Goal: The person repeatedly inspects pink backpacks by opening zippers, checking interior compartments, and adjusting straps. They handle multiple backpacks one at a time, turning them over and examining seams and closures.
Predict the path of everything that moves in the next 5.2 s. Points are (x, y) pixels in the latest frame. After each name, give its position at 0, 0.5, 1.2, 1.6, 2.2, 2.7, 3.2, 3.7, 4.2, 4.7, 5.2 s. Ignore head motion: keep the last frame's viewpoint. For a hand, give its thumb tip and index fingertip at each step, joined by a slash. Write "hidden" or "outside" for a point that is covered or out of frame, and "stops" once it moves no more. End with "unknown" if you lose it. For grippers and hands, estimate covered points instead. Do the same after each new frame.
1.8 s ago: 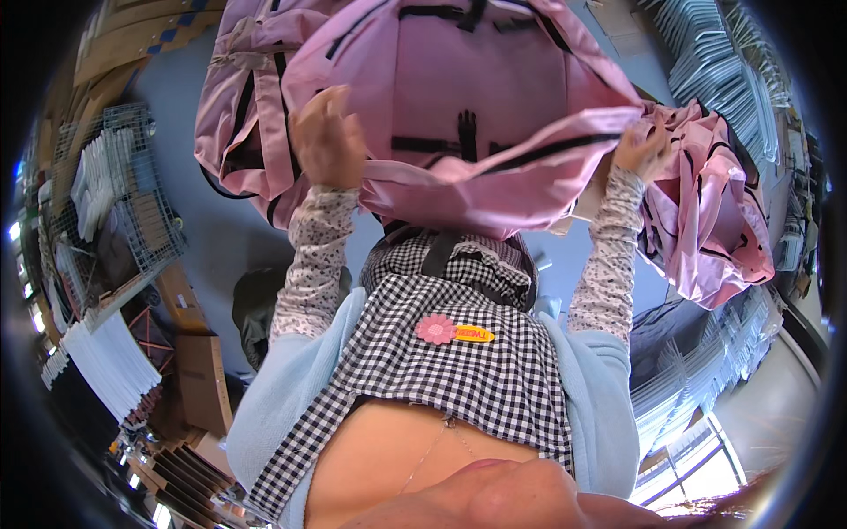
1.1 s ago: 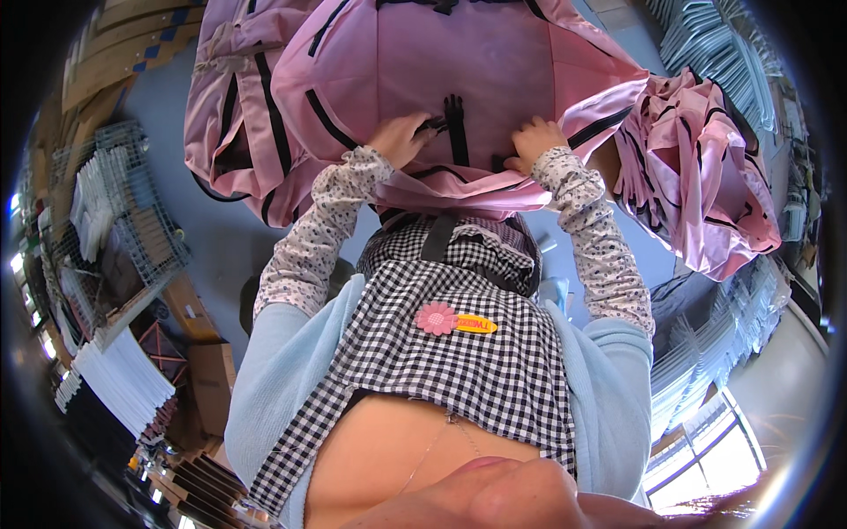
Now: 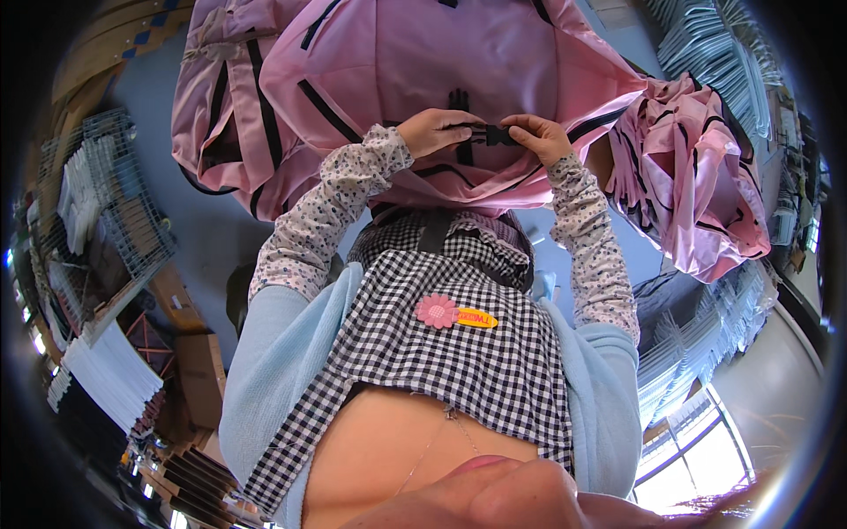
pink fabric bag with black straps: (457, 86) (456, 81) (447, 79) (450, 87) (448, 93) (439, 83) (438, 55) (426, 78) (428, 76) (433, 63) (447, 73)
left hand: (468, 135)/(479, 126) (480, 138)/(490, 128) (402, 8)/outside (435, 10)/(435, 6) (451, 19)/(447, 13) (453, 168)/(450, 146) (485, 167)/(480, 169) (458, 106)/(459, 115) (445, 100)/(445, 112) (436, 91)/(430, 104) (368, 181)/(375, 164)
right hand: (510, 129)/(501, 123) (501, 131)/(495, 125) (479, 7)/outside (478, 8)/(473, 3) (472, 19)/(470, 13) outside outside (464, 54)/(458, 55) (456, 61)/(451, 62) (433, 64)/(435, 63) (478, 193)/(480, 179)

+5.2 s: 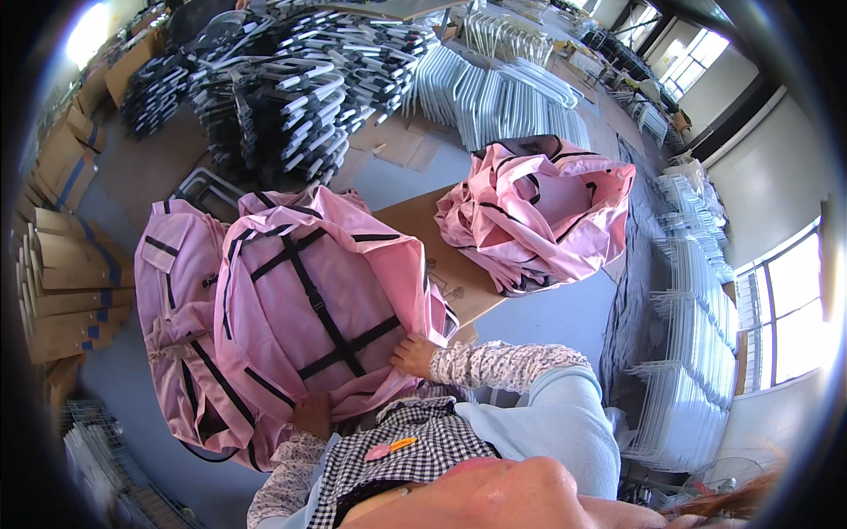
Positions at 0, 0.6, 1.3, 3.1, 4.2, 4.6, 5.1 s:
pink fabric bag with black straps: (328, 304) (284, 236) (163, 178) (337, 300) (375, 282) (390, 277) (388, 280)
left hand: (329, 409)/(326, 395) (213, 342)/(194, 331) unknown
right hand: (404, 368)/(397, 359) (360, 386)/(345, 381) (331, 276)/(307, 263) (359, 387)/(338, 361) (352, 330)/(334, 303) (336, 371)/(326, 362) (358, 394)/(337, 385)

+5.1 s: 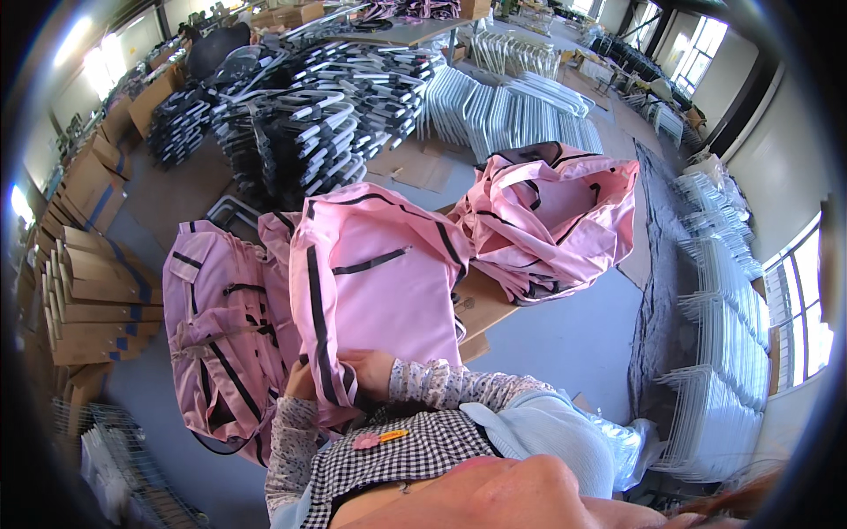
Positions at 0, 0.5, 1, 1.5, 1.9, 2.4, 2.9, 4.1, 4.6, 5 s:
pink fabric bag with black straps: (381, 284) (348, 289) (326, 302) (341, 307) (348, 308) (360, 316) (340, 303) (331, 327) (335, 326) (330, 318)
left hand: (325, 365)/(332, 359) (296, 396)/(288, 388) (299, 400)/(290, 395) (305, 399)/(300, 394) (357, 404)/(356, 399) (276, 358)/(280, 352) (278, 316)/(285, 310) (182, 347)/(181, 344) (329, 381)/(315, 373) (324, 388)/(315, 386)
right hand: (350, 388)/(330, 378) (455, 309)/(436, 306) (403, 332)/(367, 321) (407, 343)/(408, 344) (425, 350)/(441, 334) (425, 242)/(415, 256) (359, 269)/(355, 275) (465, 188)/(467, 180) (388, 332)/(392, 311) (333, 375)/(330, 365)

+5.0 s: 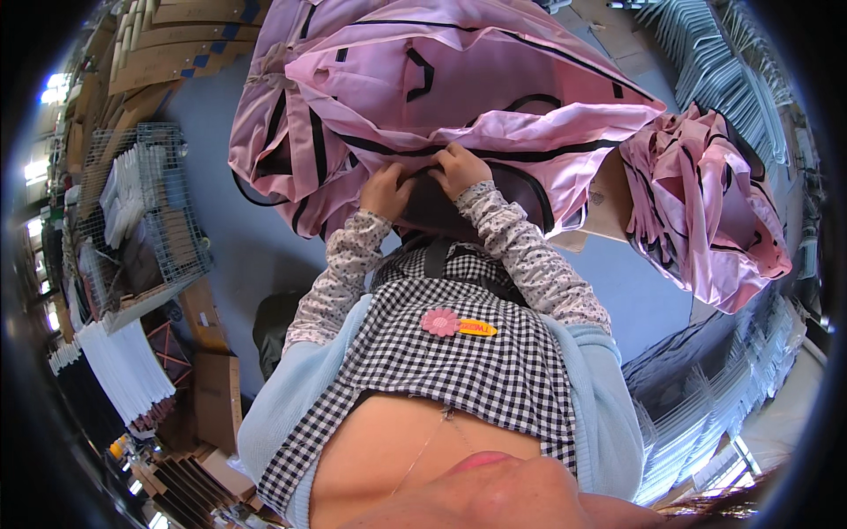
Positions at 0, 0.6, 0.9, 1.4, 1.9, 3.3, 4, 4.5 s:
pink fabric bag with black straps: (470, 112) (475, 123) (466, 112) (659, 116) (649, 156) (696, 163) stops
pink fabric bag with black straps: hidden hidden hidden (451, 108) (451, 108) (311, 83) (337, 78) (313, 64)
left hand: (412, 181)/(403, 172) (402, 189)/(394, 180) (414, 196)/(415, 185) (601, 190)/(600, 192) (604, 227)/(591, 229) (391, 111)/(369, 82) (310, 75)/(308, 75) (253, 120)/(241, 113)
right hand: (432, 174)/(436, 161) (543, 183)/(560, 183) (555, 190)/(559, 188) (727, 279)/(724, 272) (685, 270)/(683, 280) unknown

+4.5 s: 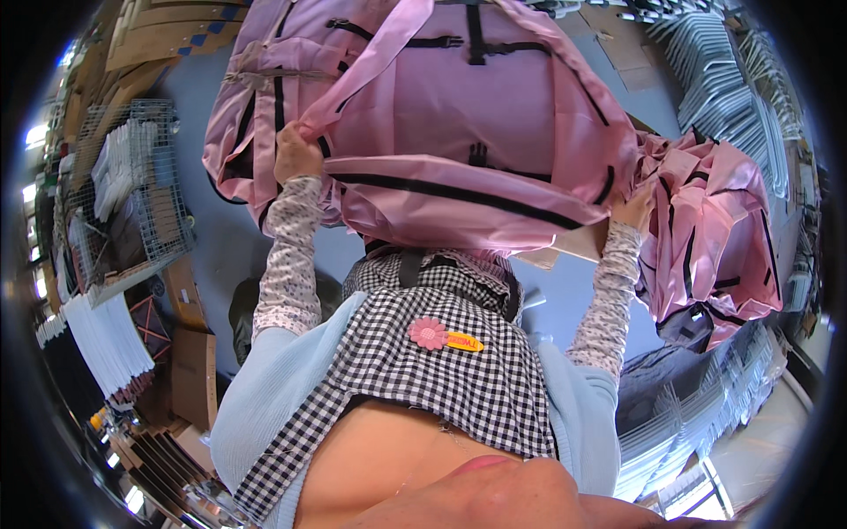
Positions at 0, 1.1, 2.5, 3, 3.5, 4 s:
pink fabric bag with black straps: (470, 119) (448, 140) (437, 107) (452, 105) (447, 95) (445, 93)
left hand: (313, 125)/(299, 114) (431, 175)/(432, 161) (450, 130)/(451, 121) (445, 62)/(441, 52) (455, 58)/(454, 53) (459, 59)/(459, 55)
right hand: (628, 180)/(645, 176) (489, 177)/(490, 159) (483, 144)/(481, 124) (497, 59)/(501, 48) (490, 54)/(489, 55) (491, 60)/(490, 60)

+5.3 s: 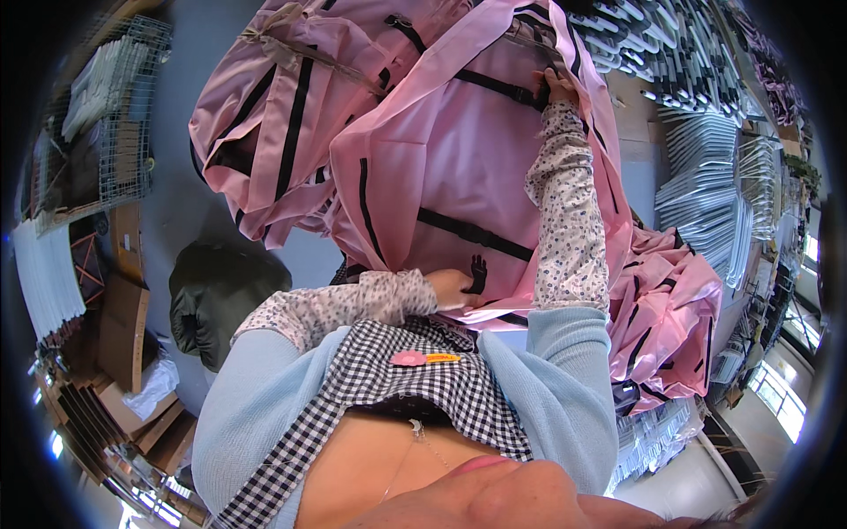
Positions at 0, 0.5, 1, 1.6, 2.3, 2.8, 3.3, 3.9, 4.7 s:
pink fabric bag with black straps: (479, 172) (478, 182) (478, 185) (480, 178) (527, 238) (640, 52) (652, 254) (561, 201) (526, 217)
left hand: (480, 297)/(471, 292) (485, 219)/(483, 235) (486, 212)/(481, 231) (461, 251)/(464, 226) (394, 269)/(409, 263) unknown
right hand: (537, 71)/(530, 75) (502, 167)/(494, 165) (504, 171)/(496, 167) (483, 234)/(495, 205) (581, 327)/(590, 325) (456, 205)/(478, 169) (674, 278)/(674, 186) (734, 185)/(743, 190) (582, 275)/(582, 272)

